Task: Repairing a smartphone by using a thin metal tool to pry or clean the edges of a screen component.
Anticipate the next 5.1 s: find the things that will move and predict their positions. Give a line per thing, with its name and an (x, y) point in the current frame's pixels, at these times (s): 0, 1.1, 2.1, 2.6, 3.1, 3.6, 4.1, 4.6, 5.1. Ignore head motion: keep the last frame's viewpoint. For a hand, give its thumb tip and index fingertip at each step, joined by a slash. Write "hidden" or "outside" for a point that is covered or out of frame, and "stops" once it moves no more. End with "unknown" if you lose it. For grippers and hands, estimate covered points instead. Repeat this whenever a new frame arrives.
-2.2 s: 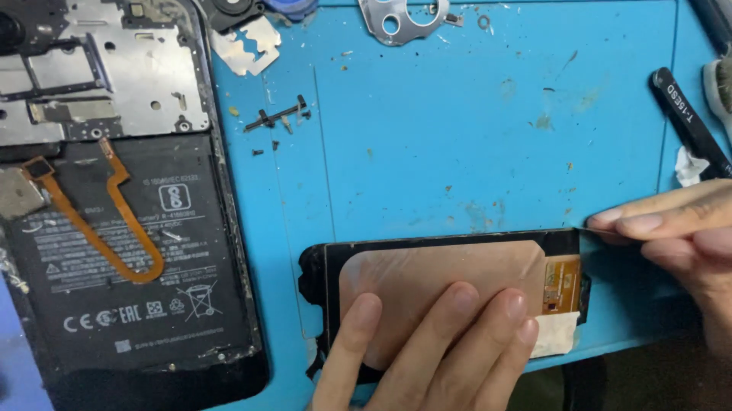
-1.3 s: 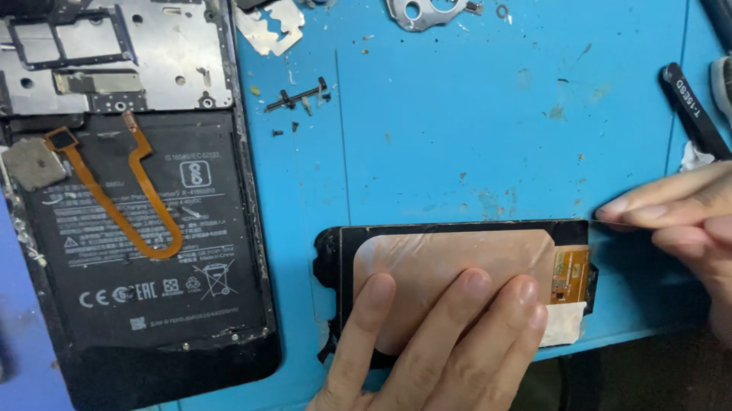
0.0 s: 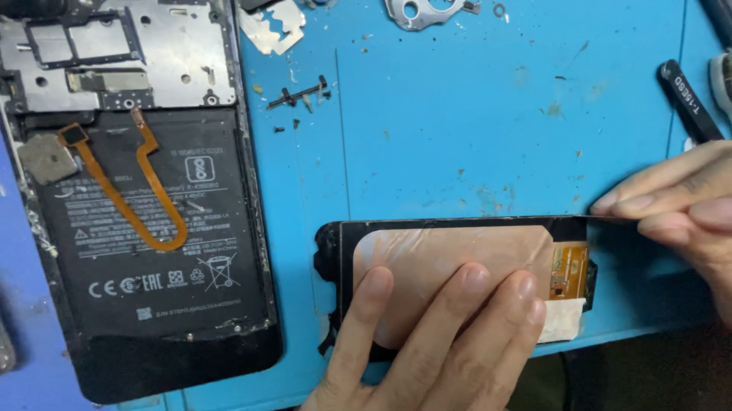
thin metal razor blade: (612, 219) (598, 220) (617, 224) (611, 227) (605, 223) (597, 222) (608, 225) (607, 222) (601, 220)
left hand: (525, 361)/(543, 297) (526, 361)/(545, 298) (525, 365)/(544, 302) (524, 373)/(549, 304) (584, 302)/(595, 286) (589, 298)/(584, 289) (570, 295)/(589, 278) (571, 293)/(576, 286) (584, 292)/(573, 285)
right hand: (670, 214)/(682, 207) (655, 215)/(636, 220) (665, 216)/(631, 219) (659, 228)/(623, 221) (656, 208)/(659, 214) (643, 224)/(674, 222) (654, 225)/(657, 223) (659, 219)/(683, 214) (654, 210)/(658, 217)

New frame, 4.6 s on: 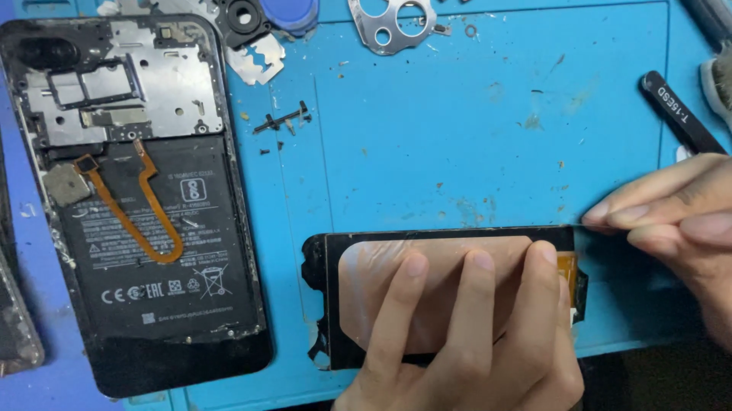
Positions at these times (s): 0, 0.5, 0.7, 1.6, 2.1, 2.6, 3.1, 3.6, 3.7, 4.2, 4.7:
thin metal razor blade: (603, 229) (597, 228) (609, 227) (611, 226) (612, 228) (616, 225) (618, 224) (611, 222) (611, 223) (620, 223) (609, 224)
left hand: (558, 303)/(556, 296) (568, 302)/(552, 294) (570, 302)/(550, 308) (571, 313)/(559, 305) (568, 310)/(556, 298) (570, 300)/(555, 300) (570, 306)/(555, 304) (573, 304)/(556, 300) (573, 298)/(558, 299) (573, 297)/(559, 297) (571, 308)/(557, 304)
right hand: (657, 226)/(678, 222) (650, 218)/(653, 225) (647, 214)/(640, 224) (655, 220)/(639, 228) (667, 225)/(685, 222) (665, 225)/(693, 214) (655, 214)/(669, 217) (660, 221)/(688, 214) (663, 221)/(692, 209) (661, 214)/(692, 206) (637, 218)/(652, 217)

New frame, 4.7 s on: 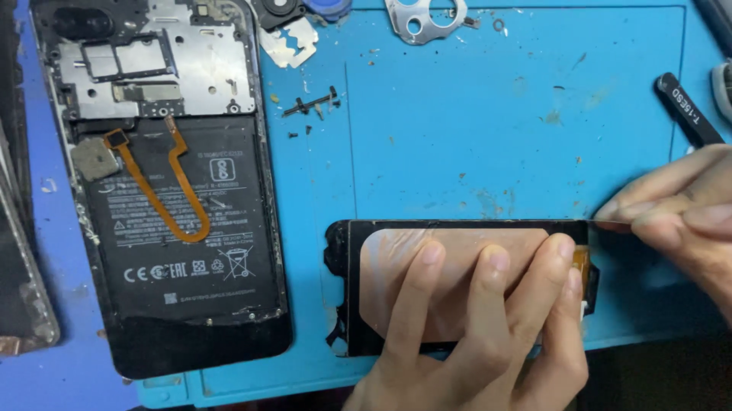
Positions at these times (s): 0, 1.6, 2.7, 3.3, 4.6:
thin metal razor blade: (611, 223) (591, 221) (580, 224) (555, 216) (575, 223)
left hand: (577, 299)/(566, 295) (579, 293)/(564, 296) (576, 307)/(554, 304) (546, 332)/(540, 312) (553, 328)/(543, 306)
right hand: (638, 217)/(653, 216) (633, 213)/(620, 219) (602, 202)/(598, 217) (589, 206)/(578, 213) (601, 213)/(588, 203)

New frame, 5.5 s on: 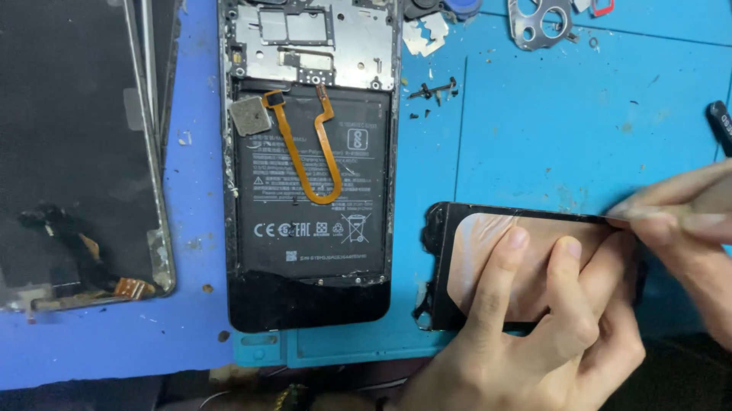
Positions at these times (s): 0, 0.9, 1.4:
left hand: (617, 307)/(604, 286) (626, 288)/(615, 278) (628, 282)/(611, 281)
right hand: (643, 201)/(625, 205) (653, 219)/(633, 222) (650, 214)/(634, 214)

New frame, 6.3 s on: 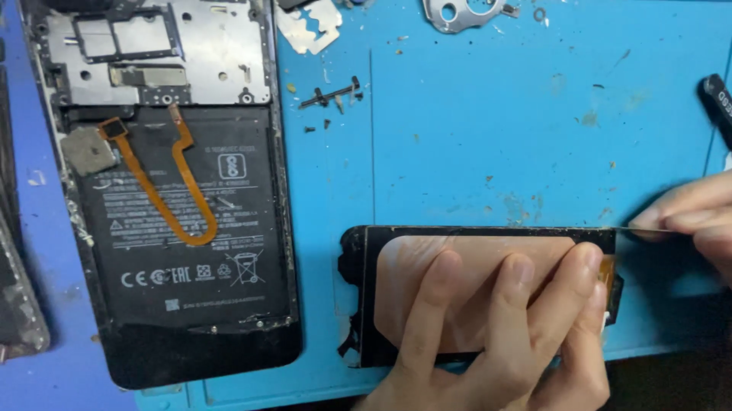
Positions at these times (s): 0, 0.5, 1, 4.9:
thin metal razor blade: (646, 232) (627, 231) (627, 234) (630, 243)
right hand: (706, 242)/(662, 224) (690, 237)/(646, 219) (709, 227)/(660, 229) (718, 251)/(681, 241)

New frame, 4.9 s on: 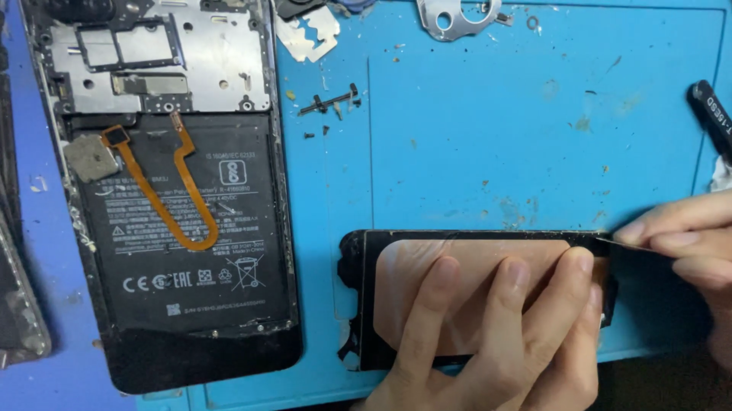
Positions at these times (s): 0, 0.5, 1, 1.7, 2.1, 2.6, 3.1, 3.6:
thin metal razor blade: (627, 245) (631, 243) (592, 244) (563, 242) (603, 239) (552, 230) (597, 226) (581, 231)
left hand: (596, 313)/(586, 298) (595, 317)/(592, 292) (591, 334)/(599, 274) (574, 350)/(580, 280) (573, 338)/(579, 270) (576, 337)/(577, 270) (567, 331)/(568, 269) (573, 331)/(589, 270)
right hand: (713, 253)/(677, 244) (706, 251)/(675, 240) (646, 247)/(616, 239) (620, 253)/(592, 241) (641, 243)/(614, 233) (615, 246)/(601, 247) (635, 223)/(613, 218) (615, 231)/(603, 236)

